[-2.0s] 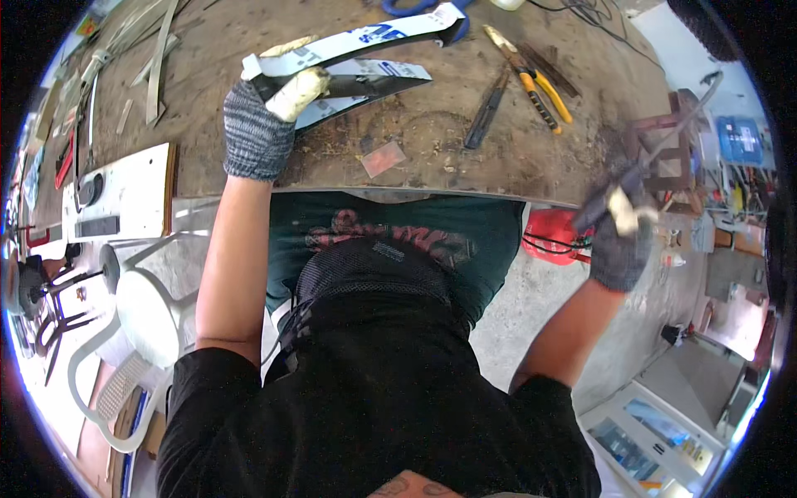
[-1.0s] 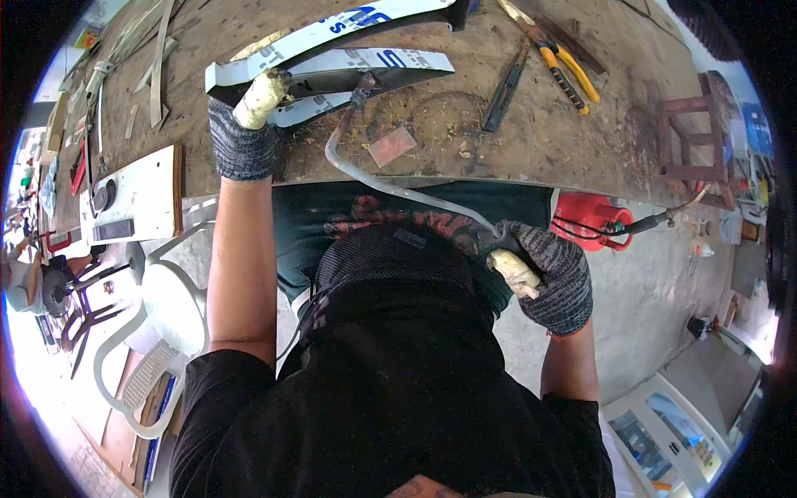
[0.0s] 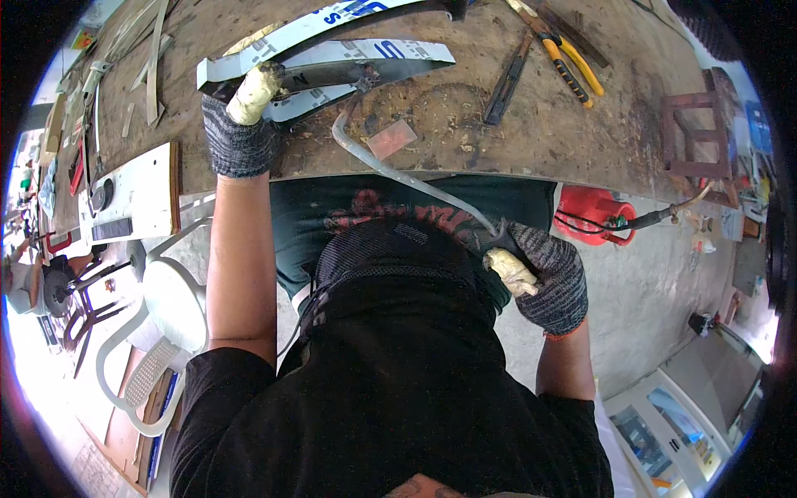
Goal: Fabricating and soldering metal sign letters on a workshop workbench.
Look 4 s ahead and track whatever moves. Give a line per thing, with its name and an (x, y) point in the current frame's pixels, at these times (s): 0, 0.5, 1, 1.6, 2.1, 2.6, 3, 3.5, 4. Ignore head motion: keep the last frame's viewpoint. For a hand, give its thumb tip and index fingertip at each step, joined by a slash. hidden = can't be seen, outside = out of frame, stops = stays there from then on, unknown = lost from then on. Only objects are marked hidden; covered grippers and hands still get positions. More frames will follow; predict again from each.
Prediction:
soldering iron with bent shaft: (421, 187) (418, 188) (419, 188) (416, 176) (418, 176) (411, 185) (414, 186) (413, 197) (418, 206)
right hand: (487, 271)/(494, 226) (488, 274)/(497, 227) (487, 272)/(496, 226) (484, 265)/(488, 223) (482, 267)/(491, 226) (482, 277)/(489, 236) (483, 286)/(495, 247) (484, 296)/(492, 246) (482, 296)/(492, 251)

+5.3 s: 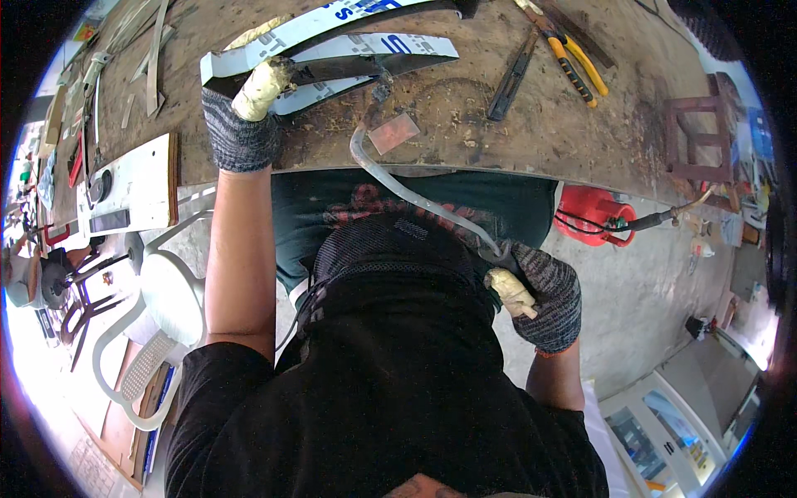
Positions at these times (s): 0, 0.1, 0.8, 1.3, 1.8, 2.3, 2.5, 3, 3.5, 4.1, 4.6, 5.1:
metal sign letter N: (336, 60) (336, 58) (287, 22) (280, 33) (293, 23) (276, 28) (265, 31) (260, 33) (266, 37) (302, 49) (337, 46) (337, 46)
soldering iron with bent shaft: (426, 204) (426, 204) (668, 187) (683, 119) (676, 113) stops
left hand: (242, 67)/(263, 46) (249, 62)/(266, 41) (224, 30)/(249, 28) (199, 46)/(253, 30) (199, 47)/(242, 36) (174, 65)/(238, 27) (174, 62)/(232, 34) (184, 59)/(229, 45) (213, 54)/(189, 59) (284, 117)/(247, 93) (270, 103)/(252, 78) (325, 137)/(288, 75)
right hand: (495, 283)/(502, 252) (495, 284)/(502, 252) (646, 220)/(635, 200) (647, 121)/(648, 134) (645, 88)/(644, 94) (676, 129)/(667, 129) (652, 130)/(662, 159) (640, 131)/(655, 149) (642, 127)/(666, 141) stops

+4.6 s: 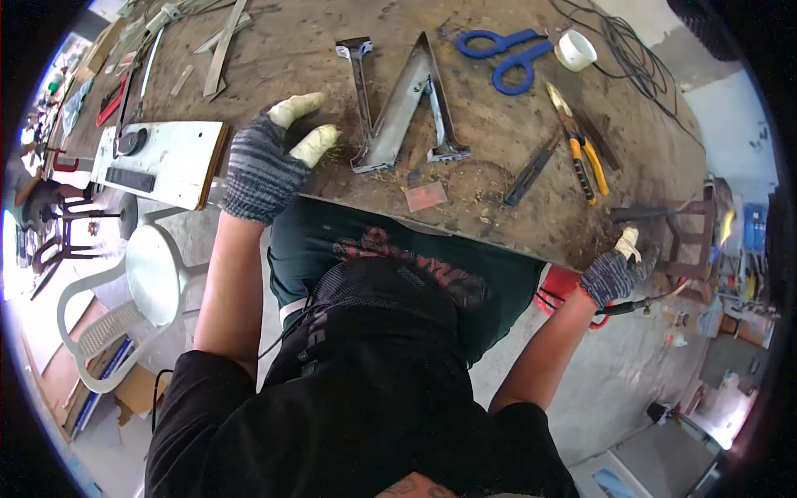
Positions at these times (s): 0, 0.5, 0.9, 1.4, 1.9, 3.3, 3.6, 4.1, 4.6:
left hand: (328, 133)/(316, 104) (364, 180)/(348, 113) (356, 179)/(343, 149) (358, 184)/(345, 159) (345, 162)/(330, 157) (329, 161)/(320, 161) (332, 153)/(333, 138) (334, 146)/(335, 118) (351, 172)/(343, 126)
right hand: (628, 225)/(647, 239) (631, 221)/(650, 234) (628, 225)/(647, 234) (632, 228)/(649, 231) (636, 246)/(654, 233) (633, 225)/(655, 230) (619, 155)/(634, 146) outside outside

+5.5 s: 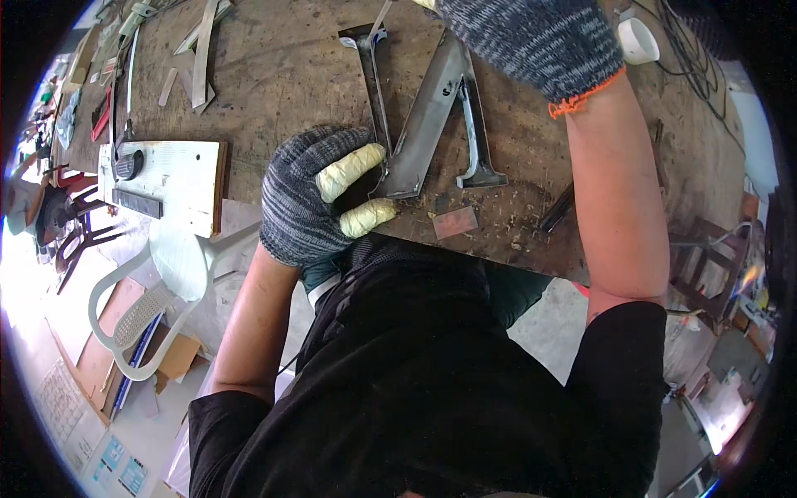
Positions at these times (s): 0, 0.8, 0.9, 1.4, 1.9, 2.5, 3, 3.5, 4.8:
thin flux brush stick: (380, 19) (374, 74) (378, 73) outside outside outside (405, 26) (375, 29) outside
right hand: outside (381, 76)/(386, 49) (411, 76)/(416, 55) outside outside outside outside outside unknown

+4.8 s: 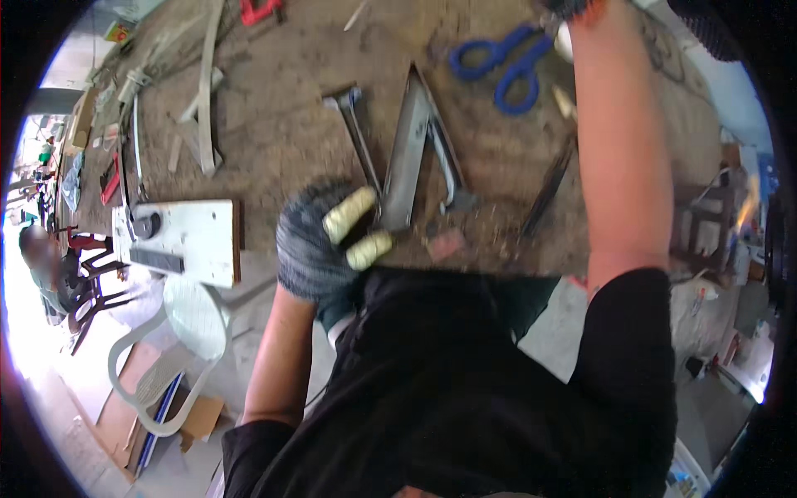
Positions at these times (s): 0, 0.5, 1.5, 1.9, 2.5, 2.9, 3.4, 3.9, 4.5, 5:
thin flux brush stick: (356, 15) outside hidden hidden hidden hidden hidden hidden hidden hidden
yellow-handled pliers: (564, 103) (574, 120) (589, 148) (615, 191) hidden hidden hidden (602, 215) stops
left hand: (385, 238)/(372, 193) (387, 240)/(371, 196) (373, 224)/(363, 190) (371, 222)/(361, 189) (371, 223)/(360, 190) (383, 229)/(371, 192) (376, 231)/(364, 194) (379, 230)/(364, 193) (376, 228)/(364, 194) (372, 227)/(361, 195)
right hand: outside outside (578, 155)/(599, 138) (591, 187)/(619, 181) (563, 103)/(576, 105) (568, 95)/(578, 102) (471, 61)/(476, 75) (357, 81)/(363, 70) (385, 62)/(392, 52) (540, 173)/(567, 167)

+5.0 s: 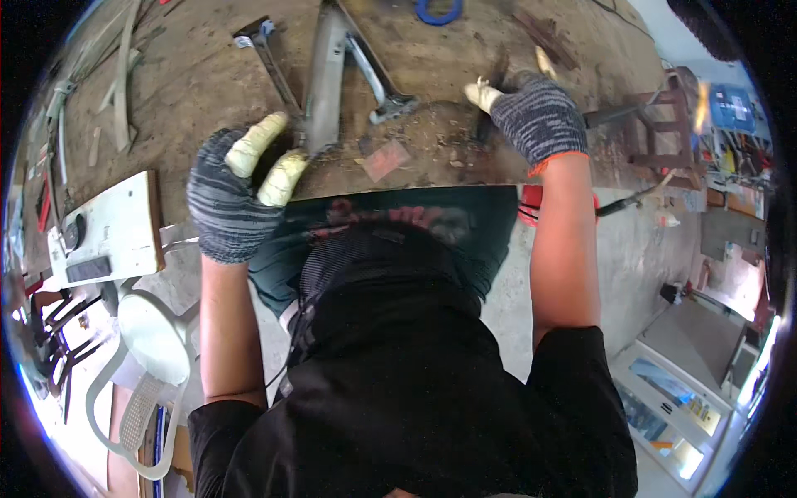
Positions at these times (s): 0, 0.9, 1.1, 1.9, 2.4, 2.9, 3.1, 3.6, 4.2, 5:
dark utility knife: (487, 112) (305, 36) (288, 36) (276, 37) (268, 37) (266, 35) (265, 35) (283, 30) (507, 80) (501, 88)
left hand: (301, 156)/(283, 119) (308, 155)/(285, 119) (312, 156)/(290, 120) (311, 161)/(290, 126) (313, 163)/(290, 126) (313, 164)/(294, 128) (314, 165)/(294, 126) (307, 164)/(287, 124) (303, 157)/(287, 123) (260, 140)/(258, 104)
right hand: (485, 89)/(513, 83) (325, 52)/(339, 44) (313, 70)/(323, 55) (272, 75)/(289, 57) (278, 62)/(300, 46) (267, 65)/(288, 49) (274, 63)/(296, 49) (295, 66)/(309, 45) (520, 120)/(526, 103) (505, 123)/(552, 112)

